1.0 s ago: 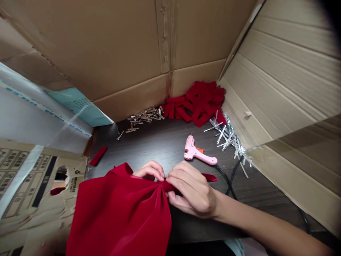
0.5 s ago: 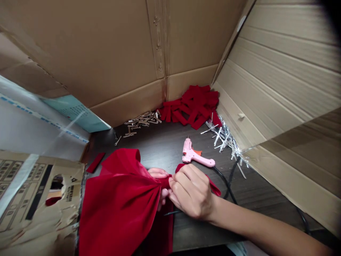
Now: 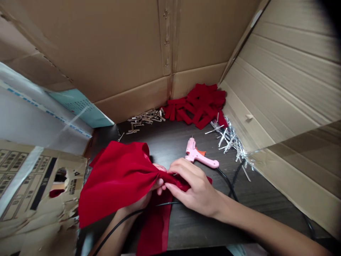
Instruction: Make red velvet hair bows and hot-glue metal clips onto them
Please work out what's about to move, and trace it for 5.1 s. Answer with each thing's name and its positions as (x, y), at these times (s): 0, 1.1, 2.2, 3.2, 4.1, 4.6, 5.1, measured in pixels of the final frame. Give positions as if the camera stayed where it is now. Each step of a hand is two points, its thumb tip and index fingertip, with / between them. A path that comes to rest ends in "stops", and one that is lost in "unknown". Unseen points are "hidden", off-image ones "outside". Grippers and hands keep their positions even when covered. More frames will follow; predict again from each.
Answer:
red velvet bow: (147, 178) (153, 177) (153, 177) (154, 176) (155, 171) (153, 172) (150, 174)
pink hot glue gun: (198, 155) (198, 155) (198, 155) (198, 155) (198, 155) (194, 152) (202, 167)
right hand: (169, 182)/(167, 178) (168, 175)/(173, 180) (170, 176)/(173, 181) (167, 176)/(176, 175) (174, 166)/(172, 167) (206, 158)/(202, 154) (198, 183)/(188, 179)

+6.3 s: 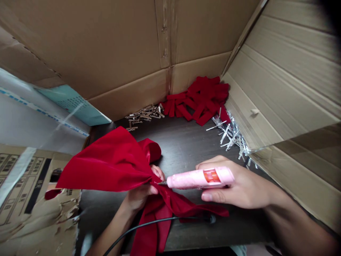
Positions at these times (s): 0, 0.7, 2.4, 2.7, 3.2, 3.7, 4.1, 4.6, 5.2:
red velvet bow: (149, 176) (148, 177) (151, 177) (153, 176) (155, 173) (154, 175) (155, 174) (156, 176) (157, 171)
pink hot glue gun: (199, 178) (202, 181) (195, 155) stops
left hand: (157, 189)/(158, 180) (156, 186)/(155, 176) (162, 175)/(161, 174) (164, 177)/(163, 174) (165, 171)/(166, 173) (166, 172)/(164, 186) (167, 175)/(165, 188) (160, 182)/(161, 173) (161, 176)/(163, 167)
right hand: (199, 197)/(200, 196) (201, 198)/(220, 195) (164, 181)/(165, 174) (165, 181)/(170, 175) (168, 178)/(172, 175) (165, 180)/(173, 174) (168, 181)/(174, 174) (175, 198)/(169, 175) (177, 178)/(156, 173)

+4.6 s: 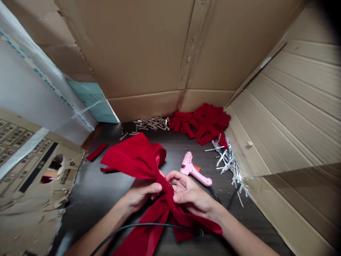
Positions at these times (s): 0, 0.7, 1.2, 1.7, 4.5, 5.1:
red velvet bow: (159, 179) (162, 176) (160, 177) (163, 183) (146, 175) (142, 180)
left hand: (162, 186)/(162, 179) (162, 181)/(165, 174) (164, 186)/(163, 174) (165, 187)/(164, 181) (145, 171)/(142, 183) (140, 168)/(135, 187)
right hand: (175, 203)/(169, 181) (176, 187)/(161, 176) (172, 181)/(165, 178) (166, 191)/(166, 187) unknown

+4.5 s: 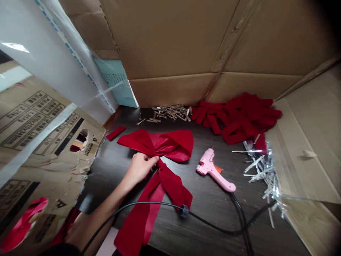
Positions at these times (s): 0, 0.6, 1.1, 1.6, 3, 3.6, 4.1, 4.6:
red velvet bow: (159, 162) (156, 165) (167, 172) stops
pink hot glue gun: (212, 171) (212, 171) (207, 162) (214, 155) (243, 157) (246, 161) (241, 167) (244, 171)
metal hair clip: hidden hidden hidden (173, 106) (199, 132) (203, 139) (207, 147) (207, 148)
left hand: (157, 157)/(152, 168) (153, 154)/(146, 170) (168, 110)/(173, 108) (172, 107)/(172, 107) (204, 147)/(210, 145) (206, 153)/(214, 142) (206, 164)/(209, 121) (206, 166)/(211, 123)

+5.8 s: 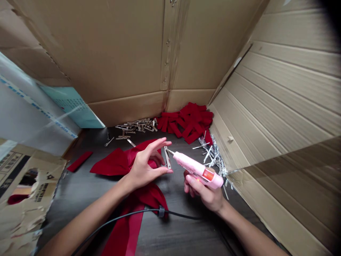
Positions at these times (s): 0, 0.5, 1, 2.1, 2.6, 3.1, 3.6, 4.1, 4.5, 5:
pink hot glue gun: (197, 169) (197, 170) (197, 172) (197, 175) stops
metal hair clip: (167, 157) (166, 156) (165, 154) (162, 151) stops
left hand: (172, 174)/(166, 139) (170, 173)/(165, 138) (169, 171)/(164, 137) (167, 168)/(161, 135) stops
right hand: (185, 178)/(186, 186) (185, 179)/(186, 186) (185, 180)/(187, 189) (185, 183)/(188, 195) (186, 185)/(188, 193) (187, 185)/(190, 193) (188, 185)/(185, 190) stops

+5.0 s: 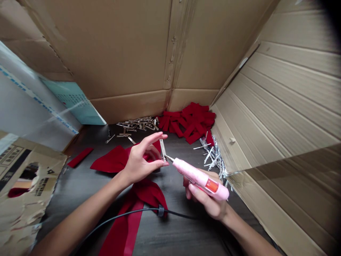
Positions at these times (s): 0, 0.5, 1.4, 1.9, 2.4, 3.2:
pink hot glue gun: (199, 178) (198, 179) (199, 176) (199, 177) (198, 179) (206, 174)
right hand: (189, 185)/(187, 191) (189, 186)/(189, 194) (189, 183)/(188, 190) (189, 184)/(189, 191) (188, 186)/(188, 195) (193, 176)/(191, 172)

